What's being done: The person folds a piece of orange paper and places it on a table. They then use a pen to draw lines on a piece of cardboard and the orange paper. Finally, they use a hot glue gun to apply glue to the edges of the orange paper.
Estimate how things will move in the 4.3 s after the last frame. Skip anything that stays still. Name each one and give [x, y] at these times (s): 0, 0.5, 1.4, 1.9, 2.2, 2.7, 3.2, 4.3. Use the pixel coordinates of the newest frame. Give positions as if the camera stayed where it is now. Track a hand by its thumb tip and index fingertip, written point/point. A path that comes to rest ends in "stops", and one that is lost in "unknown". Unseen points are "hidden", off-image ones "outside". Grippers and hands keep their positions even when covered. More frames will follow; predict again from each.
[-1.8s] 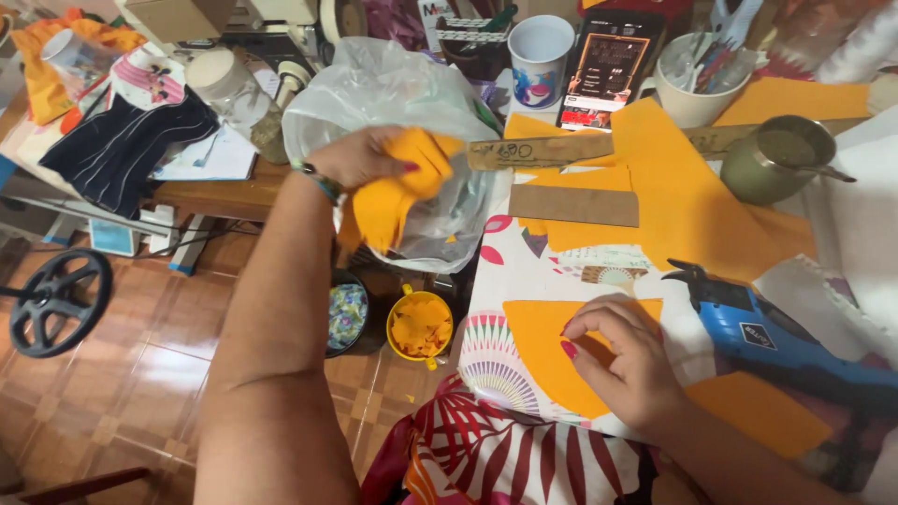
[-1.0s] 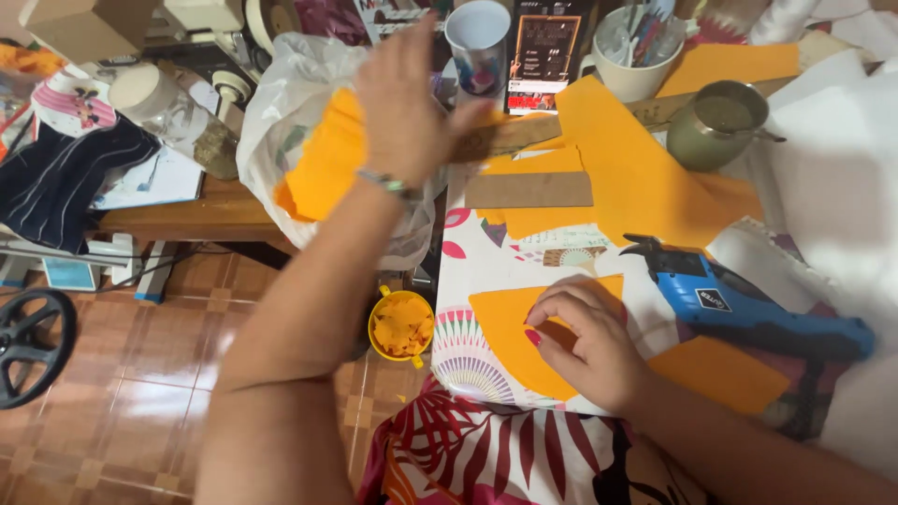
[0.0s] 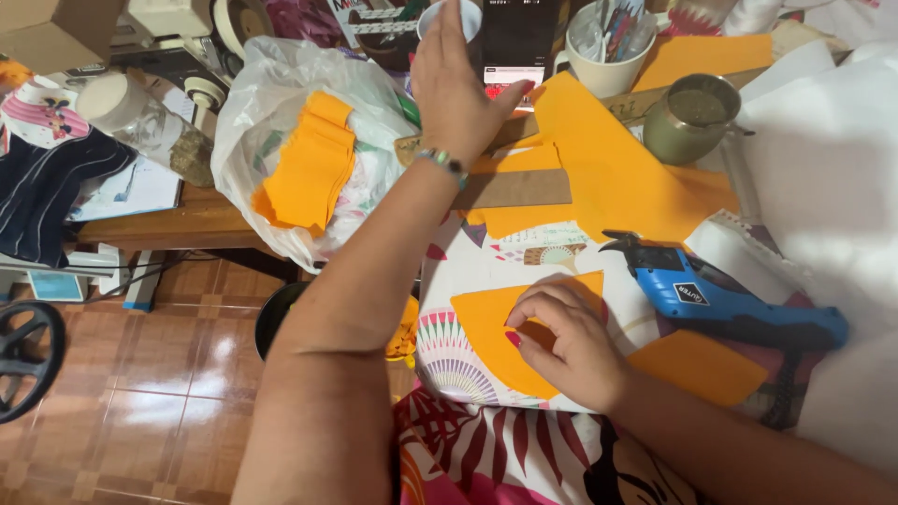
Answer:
plain brown cardboard strip: [512, 189] [512, 189] [533, 149] [502, 188] stops
left hand: [525, 87]/[458, 8] [461, 212]/[471, 161] [499, 158]/[509, 76] [493, 249]/[504, 207] [532, 321]/[537, 284] [530, 322]/[544, 297] [533, 320]/[545, 295] [558, 347]/[562, 315]
right hand: [516, 334]/[516, 330] [513, 336]/[507, 325] [504, 334]/[502, 326] [512, 323]/[510, 311] [547, 311]/[546, 286] [652, 415]/[637, 365] [729, 284]/[729, 274] [648, 267]/[571, 311]

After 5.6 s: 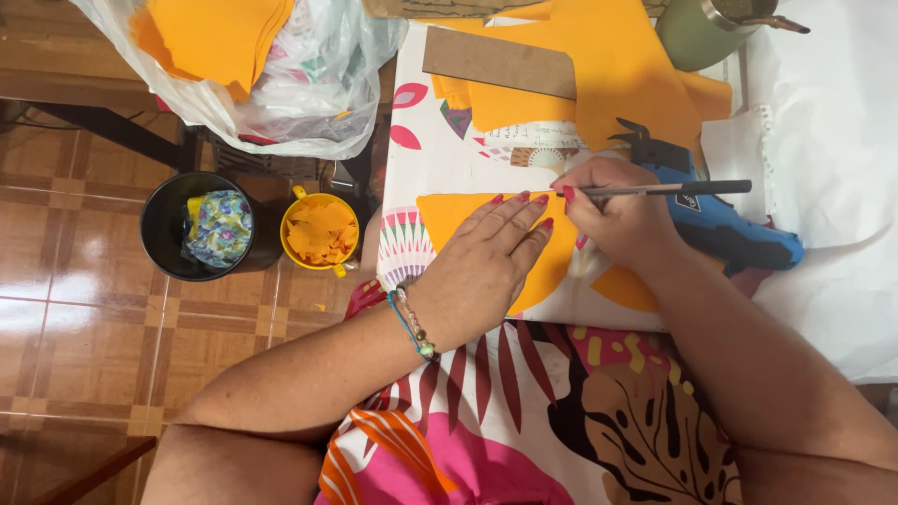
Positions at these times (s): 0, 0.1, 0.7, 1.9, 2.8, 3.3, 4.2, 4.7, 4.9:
pen with black cap: [654, 189] [650, 193] [681, 224] [652, 259] [645, 261] [643, 323] [640, 208] [568, 215] [560, 227]
left hand: [534, 256]/[548, 230] [534, 257]/[548, 230] [547, 287]/[550, 227] [533, 268]/[547, 224] [538, 258]/[547, 227] [522, 239]/[544, 222] [515, 247]/[544, 181] [482, 277]/[442, 177] [476, 272]/[437, 171]
right hand: [565, 192]/[563, 183] [564, 191]/[563, 180] [583, 236]/[580, 230] [570, 271]/[572, 266] [557, 270]/[557, 260] [530, 287]/[525, 278] [544, 252]/[541, 249] [494, 226]/[480, 213] [487, 240]/[477, 234]

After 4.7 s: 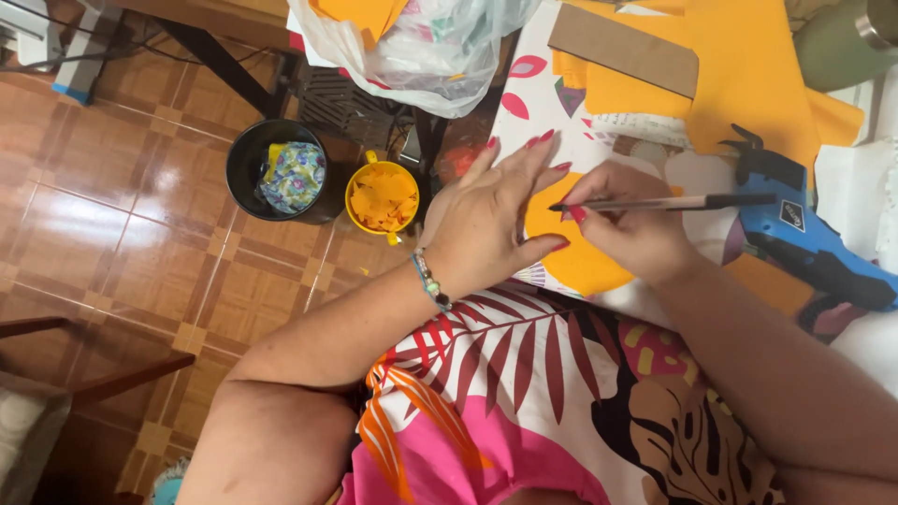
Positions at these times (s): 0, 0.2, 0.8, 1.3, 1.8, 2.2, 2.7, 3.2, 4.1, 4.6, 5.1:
plain brown cardboard strip: [623, 50] [623, 50] [623, 50] [623, 50] [623, 50] [623, 50] [623, 50] [620, 43] [616, 30] [621, 113] [627, 218]
pen with black cap: [662, 203] [652, 212] [654, 165] [649, 175] [643, 210] [659, 210] [721, 288] [674, 319] [660, 308] [683, 308] [693, 299]
rounded orange template piece: [586, 236] [586, 236] [586, 236] [586, 236] [586, 236] [586, 236] [607, 234] [751, 7] [694, 40] stops
left hand: [563, 247]/[550, 139] [557, 241]/[544, 134] [556, 243]/[528, 125] [553, 244]/[521, 129] [556, 247]/[557, 140] [593, 210]/[587, 177] [665, 283]/[681, 215] outside [588, 50]/[583, 17] outside [635, 264]/[646, 223]
right hand: [581, 202]/[571, 187] [572, 214]/[565, 205] [574, 183]/[569, 168] [580, 174]/[571, 166] [623, 221]/[628, 172] [638, 207]/[652, 168] [705, 255]/[724, 245] [658, 288]/[660, 268] [643, 291]/[636, 264] [655, 286]/[660, 266] [676, 267]/[680, 255]

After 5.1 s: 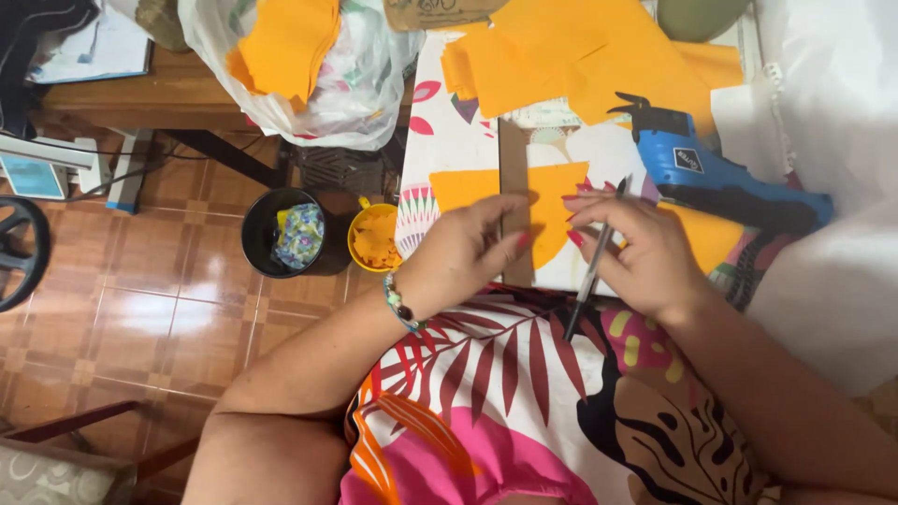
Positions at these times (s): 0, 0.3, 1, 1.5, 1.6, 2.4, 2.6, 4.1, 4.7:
plain brown cardboard strip: [515, 201] [513, 210] [533, 206] [533, 207] [533, 208] [532, 207] [533, 207] [417, 211] [425, 215]
pen with black cap: [595, 261] [593, 257] [590, 257] [636, 157] [629, 150] [618, 166] [627, 199] [597, 144] [521, 155]
left hand: [527, 239]/[532, 201] [503, 241]/[510, 168] [545, 303]/[543, 186] [544, 303]/[541, 191] [544, 303]/[540, 193] [545, 301]/[539, 191] [545, 301]/[540, 191] [405, 290]/[436, 263] [424, 290]/[455, 263]
right hand: [573, 235]/[572, 223] [573, 228]/[568, 216] [578, 228]/[573, 220] [576, 159]/[570, 156] [565, 152]/[565, 170] [564, 169]/[568, 189] [571, 208]/[574, 222] [547, 142]/[534, 136] [477, 159]/[479, 167]

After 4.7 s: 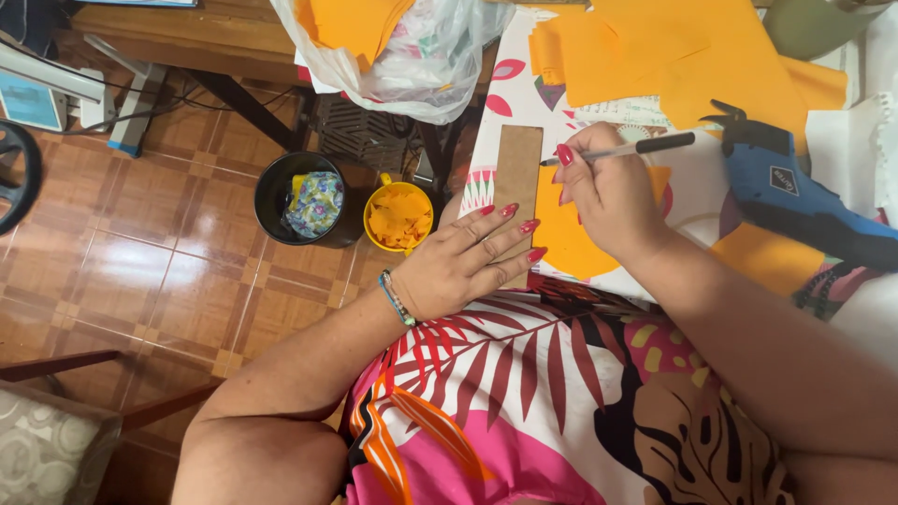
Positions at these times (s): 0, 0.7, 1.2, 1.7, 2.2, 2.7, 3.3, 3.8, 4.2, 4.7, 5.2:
plain brown cardboard strip: [515, 201] [518, 203] [517, 203] [516, 204] [516, 204] [518, 205] [571, 189] [626, 209] [616, 212] [614, 216] [611, 223]
pen with black cap: [617, 151] [608, 157] [604, 161] [605, 158] [601, 191] [625, 200] [582, 284] [700, 239] [685, 229] [685, 229] [694, 238]
left hand: [507, 279]/[542, 256] [519, 292]/[530, 245] [521, 289]/[530, 244] [514, 291]/[529, 244] [514, 292]/[529, 245] [510, 289]/[528, 246] [569, 293]/[595, 260] [600, 226]/[633, 177] [589, 199]/[613, 182] [588, 207]/[605, 188] [589, 215]/[602, 197]
right hand: [569, 149]/[566, 158] [567, 153]/[565, 159] [563, 156]/[563, 163] [564, 155]/[565, 164] [552, 199]/[558, 205] [569, 221]/[567, 230] [582, 309]/[594, 232] [676, 213]/[707, 202] [672, 207]/[702, 193] [669, 206]/[700, 195] [673, 205]/[700, 202]

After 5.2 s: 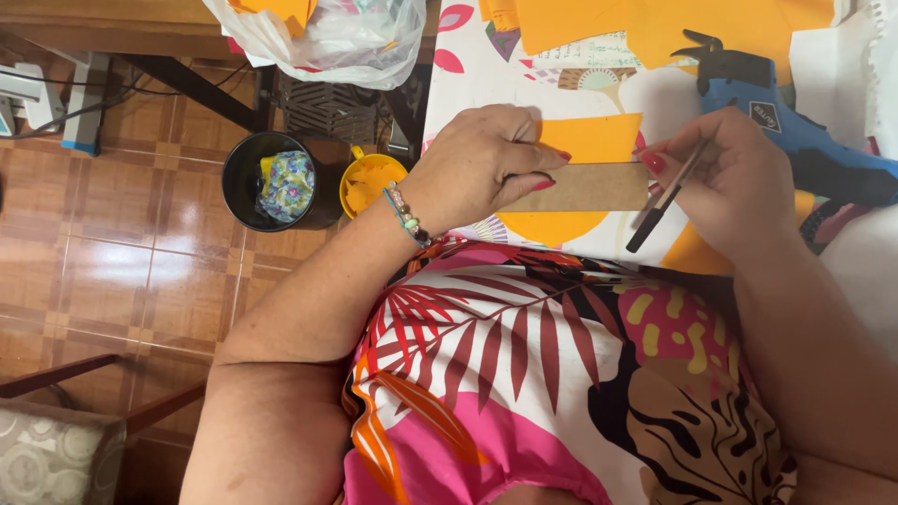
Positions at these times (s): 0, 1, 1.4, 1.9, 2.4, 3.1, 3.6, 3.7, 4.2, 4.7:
plain brown cardboard strip: [578, 187] [565, 191] [562, 189] [563, 191] [566, 184] [552, 189] stops
pen with black cap: [668, 194] [736, 226] [624, 222] [717, 184] [664, 200] [663, 211] [665, 220] stops
left hand: [551, 181]/[565, 158] [554, 180]/[565, 169] [554, 182]/[565, 170] [514, 223]/[568, 152] [533, 191]/[566, 154] [532, 128]/[563, 110] [486, 146]/[495, 137] [491, 140]/[497, 133] [506, 124]/[522, 105] [506, 127]/[522, 96]
right hand: [644, 160]/[673, 154] [633, 204]/[608, 204] [566, 223]/[555, 212] [672, 164]/[659, 149] [629, 211]/[643, 168] [629, 211]/[634, 173] [624, 224]/[634, 181] [625, 225]/[634, 182] [631, 223]/[638, 183] [632, 220]/[638, 180]

